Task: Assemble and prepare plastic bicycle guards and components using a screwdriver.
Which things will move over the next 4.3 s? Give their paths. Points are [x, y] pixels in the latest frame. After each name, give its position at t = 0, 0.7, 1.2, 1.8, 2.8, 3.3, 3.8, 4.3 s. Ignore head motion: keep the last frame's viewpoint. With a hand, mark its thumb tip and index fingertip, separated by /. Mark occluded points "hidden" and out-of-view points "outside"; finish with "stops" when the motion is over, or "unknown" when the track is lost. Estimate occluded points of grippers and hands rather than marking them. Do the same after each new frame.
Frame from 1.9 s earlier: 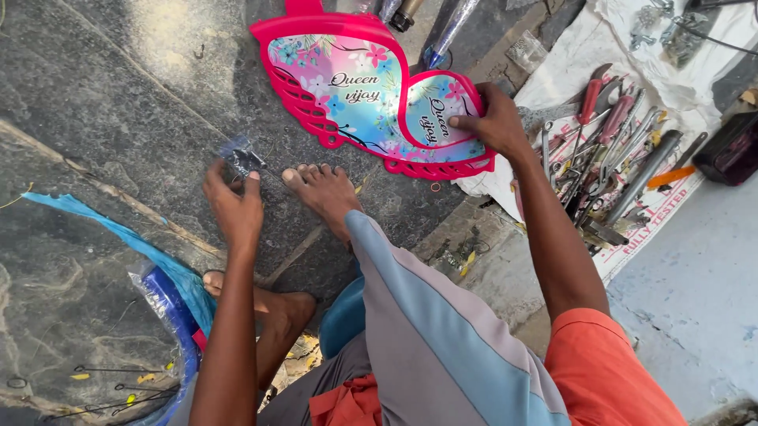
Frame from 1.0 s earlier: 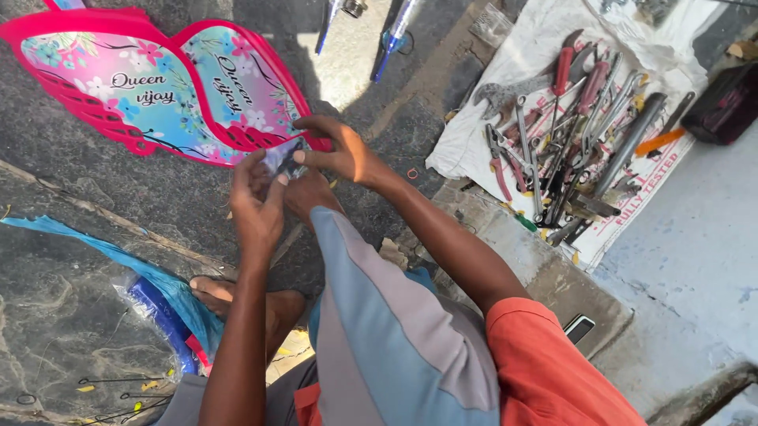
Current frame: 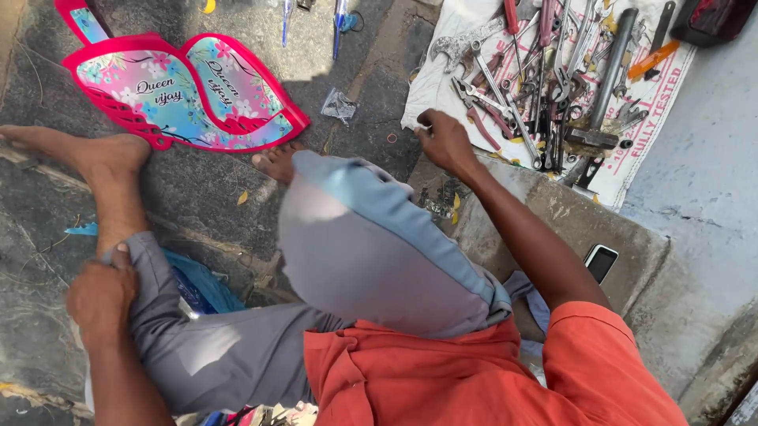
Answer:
small clear plastic hardware packet: [339, 106] [336, 169] [331, 165] [344, 150] [336, 157] [331, 157] [323, 159] hidden
left hand: [120, 250]/[96, 277] [329, 196]/[302, 174] [328, 164]/[334, 164] [345, 163]/[349, 166] [323, 165]/[328, 146] [306, 141]/[329, 144] [309, 142]/[331, 144] [310, 140]/[340, 130]
right hand: [420, 127]/[425, 122] [350, 172]/[351, 168] [346, 159]/[345, 159] [347, 165]/[354, 169] [348, 154]/[348, 149] [337, 167]/[340, 163] [337, 166]/[340, 164] [325, 186]/[333, 155]

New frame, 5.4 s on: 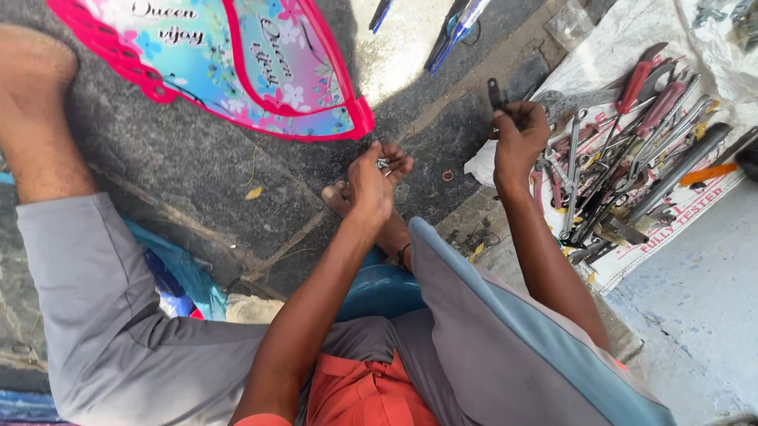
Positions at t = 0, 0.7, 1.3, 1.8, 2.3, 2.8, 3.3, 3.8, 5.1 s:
pink floral bicycle guard half: [172, 35] [172, 35] [172, 35] [172, 35] [172, 35] [172, 35] [172, 35] [172, 35] [145, 228]
pink floral bicycle guard half: [280, 53] [280, 53] [280, 53] [280, 53] [280, 53] [280, 53] [280, 53] [280, 53] [303, 98]
black metal mounting brackets: [496, 97] [699, 69] [633, 315] [640, 342] [640, 342] [640, 342] hidden hidden hidden
bunch of small silver screws: [384, 166] [373, 169] [362, 173] [434, 168] [428, 142] [445, 119] [463, 94] [482, 68] [482, 68]
left hand: [373, 142]/[393, 149] [344, 149]/[346, 174] [340, 146]/[359, 155] [437, 139]/[444, 154] [455, 181]/[436, 153] [345, 199]/[344, 192] [361, 186]/[361, 179] [346, 183]/[348, 179] outside
right hand: [498, 115]/[505, 111] [689, 90]/[700, 90] [628, 325]/[637, 326] [560, 165]/[546, 161] [425, 111]/[413, 123] [501, 73]/[495, 67] [496, 70]/[491, 61] [455, 91]/[457, 77] [282, 52]/[287, 30]

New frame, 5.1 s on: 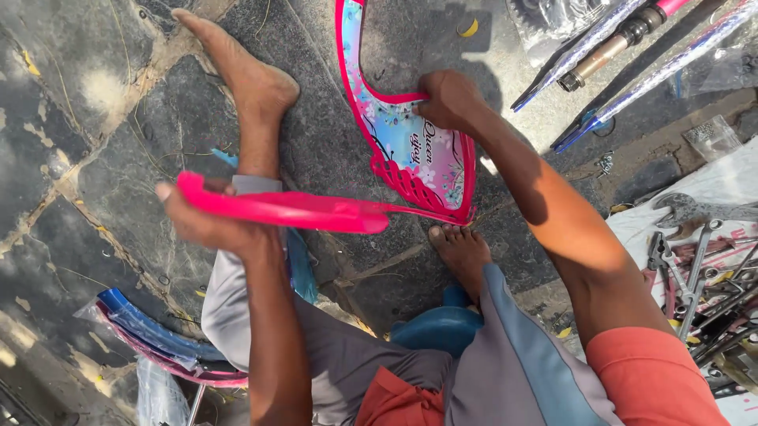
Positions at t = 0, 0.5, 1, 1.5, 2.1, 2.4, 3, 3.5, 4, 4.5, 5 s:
pink floral bicycle guard half: [290, 211] outside [372, 212] [346, 216] outside outside outside outside outside [284, 360] [300, 373]
pink floral bicycle guard half: [420, 148] [492, 152] [688, 164] [731, 183] [475, 353] outside outside outside outside outside outside
left hand: [159, 194]/[204, 187] outside/[270, 415] [477, 192]/[460, 169] [493, 189]/[491, 176] outside outside outside/[279, 414] outside/[270, 411] outside/[269, 402] [314, 363]/[278, 331] outside/[302, 398]

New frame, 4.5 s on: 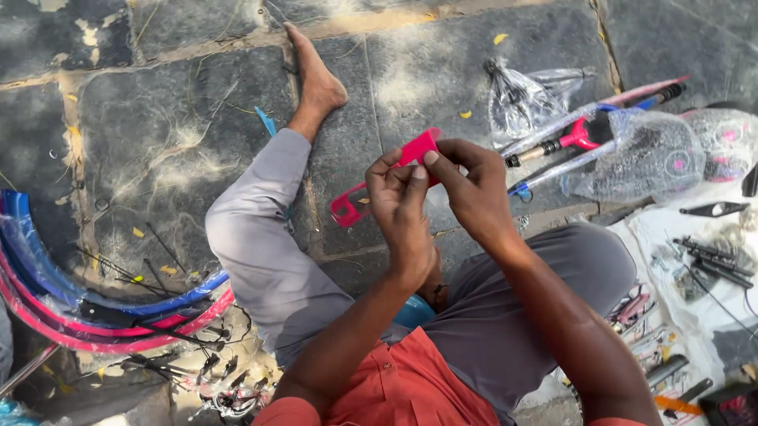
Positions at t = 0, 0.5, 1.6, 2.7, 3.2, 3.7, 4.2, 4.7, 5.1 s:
pink floral bicycle guard half: [385, 180] [408, 178] [408, 261] hidden hidden [408, 215] [432, 217] stops
pink floral bicycle guard half: [420, 154] [393, 231] [379, 238] hidden hidden [405, 189] [422, 189] stops
red-handled screwdriver: hidden hidden hidden [658, 283] [658, 283] [646, 278] [561, 284] [569, 278] [572, 268]
left hand: [423, 172]/[403, 151] [404, 226]/[399, 196] [385, 269]/[374, 250] unknown
right hand: [431, 157]/[427, 152] [428, 212]/[416, 198] [403, 235]/[385, 220] [593, 277]/[603, 268] [675, 360]/[682, 360] [632, 286]/[643, 283] [555, 294]/[556, 297] [570, 288]/[571, 289] [587, 289]/[568, 278]

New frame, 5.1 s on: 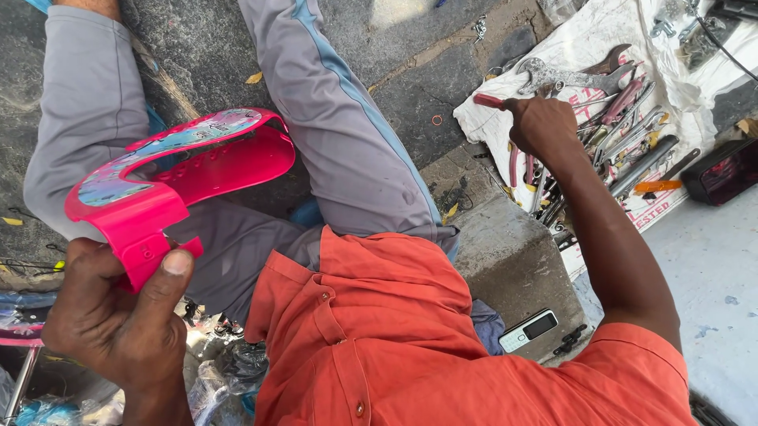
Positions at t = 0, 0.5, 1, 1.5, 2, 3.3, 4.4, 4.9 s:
pink floral bicycle guard half: [231, 166] [231, 172] [251, 167] [254, 167] [254, 170] [229, 176] [207, 194] [214, 184]
pink floral bicycle guard half: [189, 138] [190, 143] [213, 135] [219, 132] [216, 142] [186, 148] [162, 177] [167, 167]
red-handled screwdriver: [501, 104] [521, 113] [525, 110] [521, 107] [505, 97] [480, 95] [412, 226] [420, 235]
left hand: [181, 256]/[162, 262] [179, 264]/[156, 270] [170, 262]/[167, 260] [183, 260]/[167, 259] [188, 259]/[167, 259] [181, 268]/[159, 271] [190, 268]/[171, 276] [193, 266]/[175, 275]
right hand: [528, 116]/[506, 109] [569, 110]/[564, 113] [583, 125]/[591, 127] [577, 118]/[582, 120] [551, 101]/[560, 100] [492, 92]/[496, 85] [437, 197]/[455, 145] [459, 199]/[472, 175]

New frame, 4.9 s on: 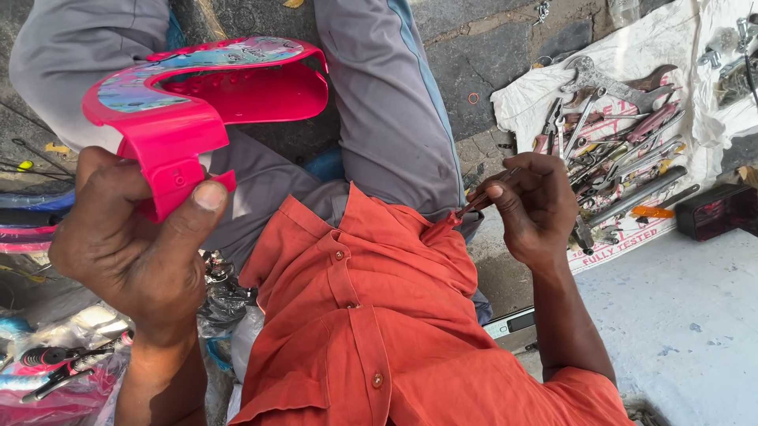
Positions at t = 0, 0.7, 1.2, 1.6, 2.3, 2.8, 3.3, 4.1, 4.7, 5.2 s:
pink floral bicycle guard half: [261, 97] [286, 80] [292, 70] [288, 87] [138, 167] [120, 176] [122, 174] [121, 172] [131, 171] [133, 170]
pink floral bicycle guard half: [213, 59] [240, 47] [275, 11] [258, 32] [159, 121] [132, 133] [125, 132] [114, 127] [124, 127] [128, 130]
red-handled screwdriver: [464, 211] [498, 165] [522, 5] [522, 13] [479, 94] [322, 144] [340, 230] [333, 214] [389, 193] [392, 205]
single small silver screw: hidden hidden hidden hidden hidden hidden [283, 173] [270, 176] [258, 179] [300, 169]
left hand: [218, 186]/[192, 192] [202, 176]/[176, 170] [248, 175]/[218, 152] [245, 176]/[220, 165] [265, 194]/[236, 188] [266, 196]/[237, 198] [261, 193]/[244, 195] [263, 197]/[248, 196] [259, 179]/[242, 190] [265, 185]/[247, 211]
right hand: [495, 185]/[513, 164] [532, 128]/[511, 132] [532, 32]/[533, 19] [528, 27]/[540, 19] [403, 128]/[399, 118] [275, 185]/[277, 173] [293, 171]/[288, 166] [321, 156]/[330, 154] [442, 238]/[398, 188] [453, 259]/[403, 214]

